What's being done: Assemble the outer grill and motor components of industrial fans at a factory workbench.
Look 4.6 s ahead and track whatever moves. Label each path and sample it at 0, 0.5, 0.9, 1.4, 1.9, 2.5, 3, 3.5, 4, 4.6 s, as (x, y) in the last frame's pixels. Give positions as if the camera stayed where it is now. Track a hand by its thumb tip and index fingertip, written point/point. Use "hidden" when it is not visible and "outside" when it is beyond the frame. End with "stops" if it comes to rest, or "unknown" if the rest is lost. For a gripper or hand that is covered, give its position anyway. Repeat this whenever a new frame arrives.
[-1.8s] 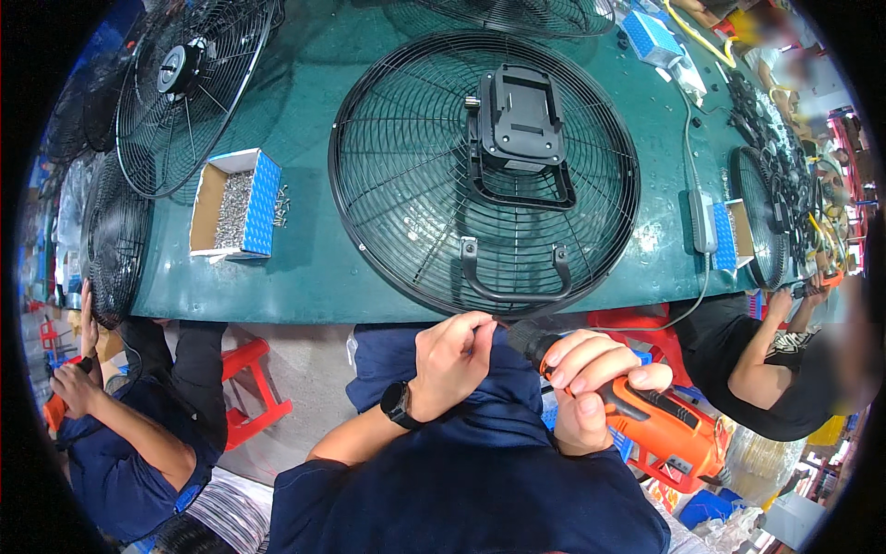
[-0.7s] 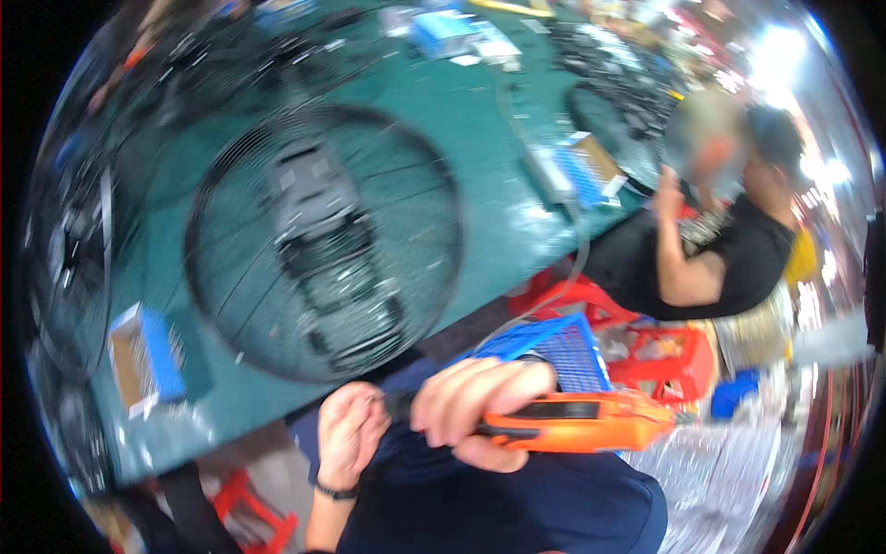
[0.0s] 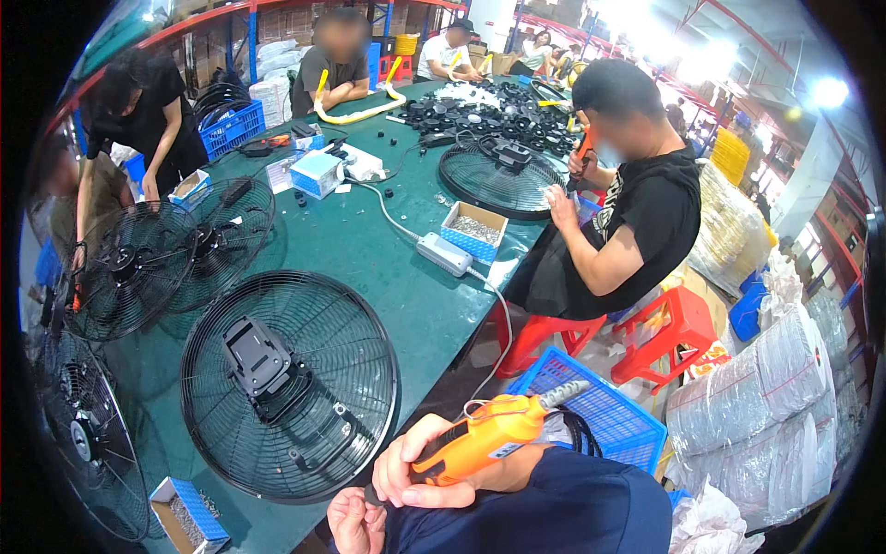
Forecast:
orange electric screwdriver: (464, 446) (463, 462) (461, 469) (437, 491) (398, 484) (350, 467) (461, 407) (502, 370) (488, 395) (453, 437)
small silver screws: hidden hidden (367, 491) (369, 479) (366, 472) hidden hidden hidden hidden hidden
left hand: (350, 494)/(362, 498) (348, 496)/(363, 501) (354, 491)/(368, 492) (362, 481)/(374, 476) (364, 473)/(379, 476) (348, 490)/(364, 482) (332, 447)/(351, 456) (250, 466)/(259, 478) (282, 506)/(276, 489) (351, 501)/(356, 488)
right hand: (408, 497)/(409, 454) (407, 504)/(411, 464) (409, 505)/(415, 465) (406, 512)/(411, 470) (372, 498)/(365, 463) (335, 494)/(316, 464) (418, 430)/(426, 381) (466, 376)/(476, 323) (449, 406)/(463, 363) (411, 469)/(411, 421)

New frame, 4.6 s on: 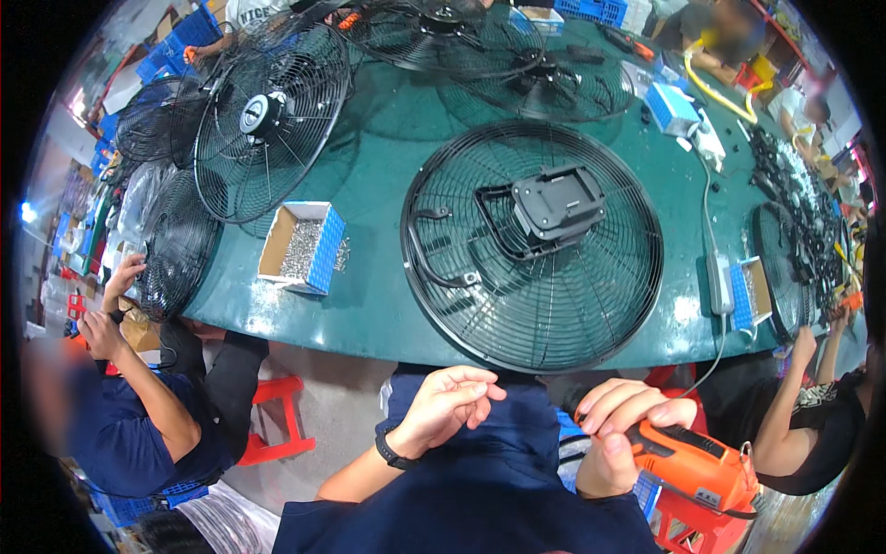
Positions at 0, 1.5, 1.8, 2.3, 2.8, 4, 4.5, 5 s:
orange electric screwdriver: (671, 454) (570, 449) (557, 443) (519, 386) (579, 377) (686, 440) (650, 445) (624, 445)
small silver screws: hidden (488, 378) (502, 367) (468, 389) (406, 287) hidden (528, 392) (520, 381)
left hand: (480, 381)/(496, 376) (481, 373)/(491, 379) (492, 364)/(507, 372) (467, 364)/(489, 374) (436, 266)/(436, 287) (508, 379)/(516, 381) (518, 380)/(528, 391) (510, 370)/(525, 379)
right hand: (606, 437)/(664, 410) (527, 454)/(588, 422) (512, 432)/(570, 408) (469, 386)/(500, 351) (520, 377)/(566, 327) (650, 446)/(702, 413) (603, 453)/(665, 419) (571, 441)/(630, 412)

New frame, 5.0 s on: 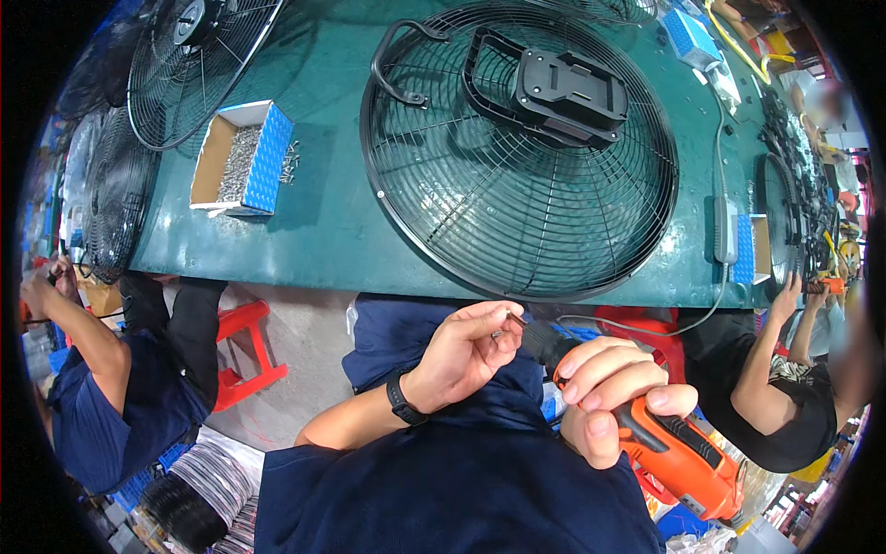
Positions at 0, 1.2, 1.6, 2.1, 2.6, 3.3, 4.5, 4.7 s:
orange electric screwdriver: (653, 434) (662, 335) (753, 337) (733, 291) (739, 325) (738, 318) (707, 434) (702, 434)
small silver screws: (512, 316) hidden hidden hidden hidden hidden hidden (538, 352)
left hand: (500, 302)/(518, 313) (441, 277)/(468, 277) (340, 103)/(353, 99) (368, 72)/(361, 68) (396, 37)/(382, 38) (229, 141)/(226, 135) (531, 360)/(534, 354) (528, 346)/(539, 350)
right hand: (587, 418)/(667, 395) (548, 326)/(621, 273) (718, 290)/(750, 290) (688, 256)/(708, 256) (719, 286)/(741, 290) (724, 287)/(743, 283) (684, 435)/(737, 404) (670, 440)/(729, 409)

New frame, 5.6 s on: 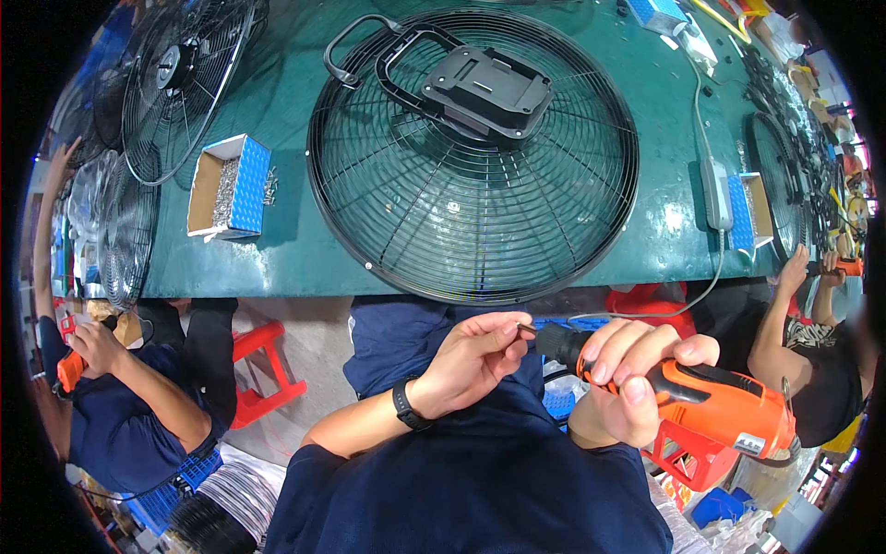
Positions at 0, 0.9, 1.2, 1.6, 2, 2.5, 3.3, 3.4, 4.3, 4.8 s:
orange electric screwdriver: (681, 389) (648, 293) (644, 329) (669, 245) (668, 177) (674, 166) stops
small silver screws: (523, 327) (487, 293) (487, 295) hidden hidden hidden hidden hidden hidden hidden
left hand: (510, 319)/(529, 324) (476, 301)/(502, 310) (476, 300)/(505, 315) (478, 297)/(504, 298) (476, 303)/(489, 298) (372, 344)/(355, 338) (162, 291)/(153, 290) (164, 286)/(154, 284) (170, 289)/(166, 287) (174, 292)/(169, 287)
right hand: (635, 381)/(695, 341) (514, 309)/(544, 254) (516, 331)/(549, 288) (602, 247)/(632, 194) (659, 167)/(670, 151) (533, 166)/(553, 92) (505, 152)/(530, 70) (507, 154)/(530, 71) (479, 171)/(502, 73) (471, 170)/(514, 71)

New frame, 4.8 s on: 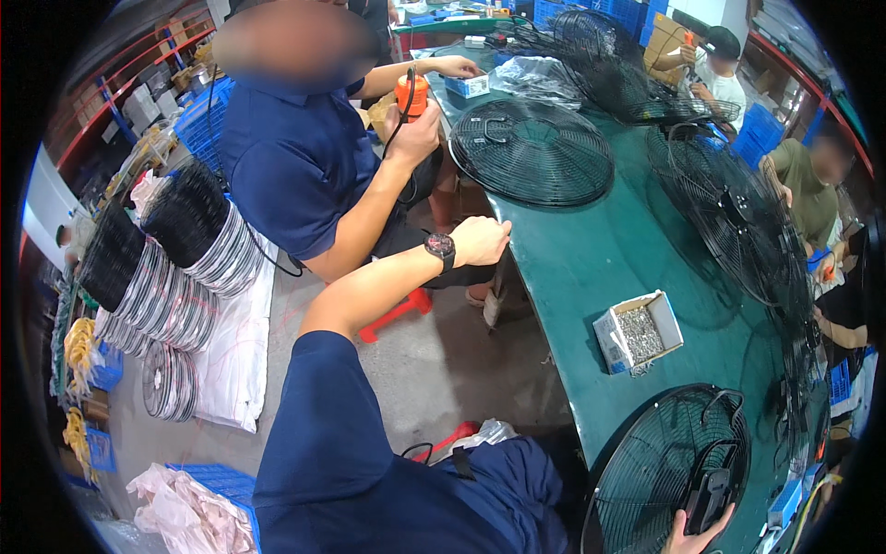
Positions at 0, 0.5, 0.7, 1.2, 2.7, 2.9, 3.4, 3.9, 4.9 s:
black wire fan grill with motor and handle: (669, 478) (676, 487) (691, 503) (759, 548) (756, 530) (748, 548) outside hidden hidden
left hand: (504, 242)/(503, 230) (504, 249)/(508, 233) (502, 251)/(500, 227) (583, 342)/(596, 322) (674, 434)/(702, 406) (709, 443)/(730, 428) (620, 461)/(639, 441) (617, 469)/(635, 458) (620, 481)/(637, 471)
right hand: (683, 510)/(734, 502) (676, 519)/(716, 518) (690, 538)/(727, 533) unknown

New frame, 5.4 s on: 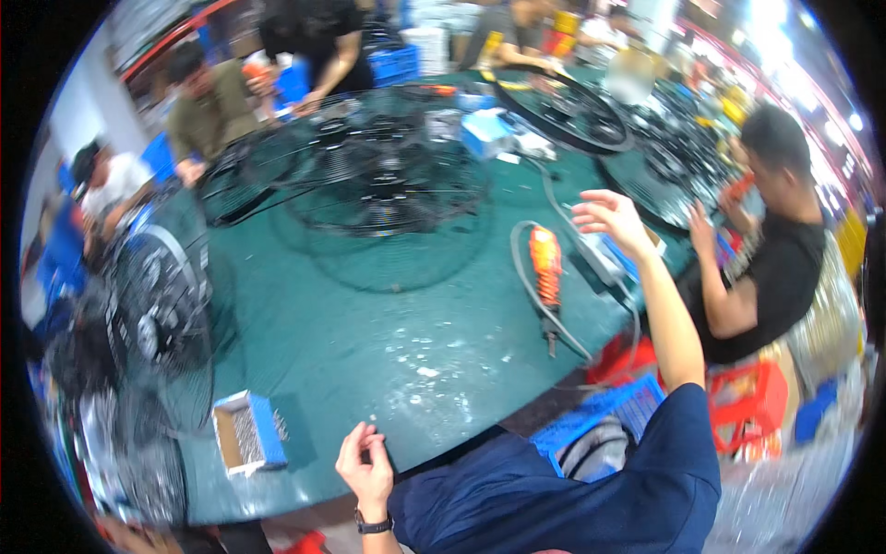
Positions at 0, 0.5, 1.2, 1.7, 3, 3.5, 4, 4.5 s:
black plastic rim ring: hidden hidden (606, 465) (596, 464) (659, 454) (691, 260) (374, 370) (347, 406)
left hand: (373, 441)/(366, 424) (366, 428)/(361, 414) (366, 428)/(363, 416) (378, 435)/(377, 423) (375, 432)/(373, 420) (405, 441)/(393, 419) (303, 482)/(261, 450) (240, 496)/(202, 445)
right hand: (592, 208)/(584, 199) (660, 438)/(656, 446) (565, 482)/(566, 486) (554, 455)/(562, 457) (690, 483)/(695, 467) (808, 426)/(811, 391) (559, 397)/(535, 357) (532, 308)/(543, 261)

